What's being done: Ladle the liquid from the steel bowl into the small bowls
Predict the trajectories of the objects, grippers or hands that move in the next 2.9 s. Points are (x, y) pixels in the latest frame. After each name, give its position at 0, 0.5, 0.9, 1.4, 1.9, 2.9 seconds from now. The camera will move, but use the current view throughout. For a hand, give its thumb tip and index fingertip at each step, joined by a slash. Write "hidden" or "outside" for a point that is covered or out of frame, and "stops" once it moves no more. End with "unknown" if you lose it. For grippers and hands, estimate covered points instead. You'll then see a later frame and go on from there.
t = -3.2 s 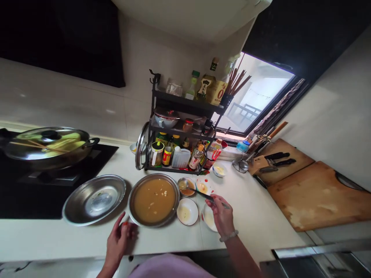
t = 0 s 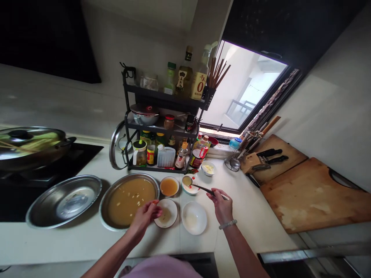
metal ladle with dark handle: (199, 186) (166, 191) (148, 198) (170, 196) (177, 193) (166, 194)
left hand: (157, 201)/(158, 201) (87, 224)/(88, 222) (96, 222)/(97, 223) (103, 218)/(100, 223) stops
right hand: (214, 188)/(213, 190) (182, 193)/(180, 193) (161, 219)/(152, 215) (177, 203)/(177, 201) (189, 197)/(190, 198) (170, 205)/(170, 203)

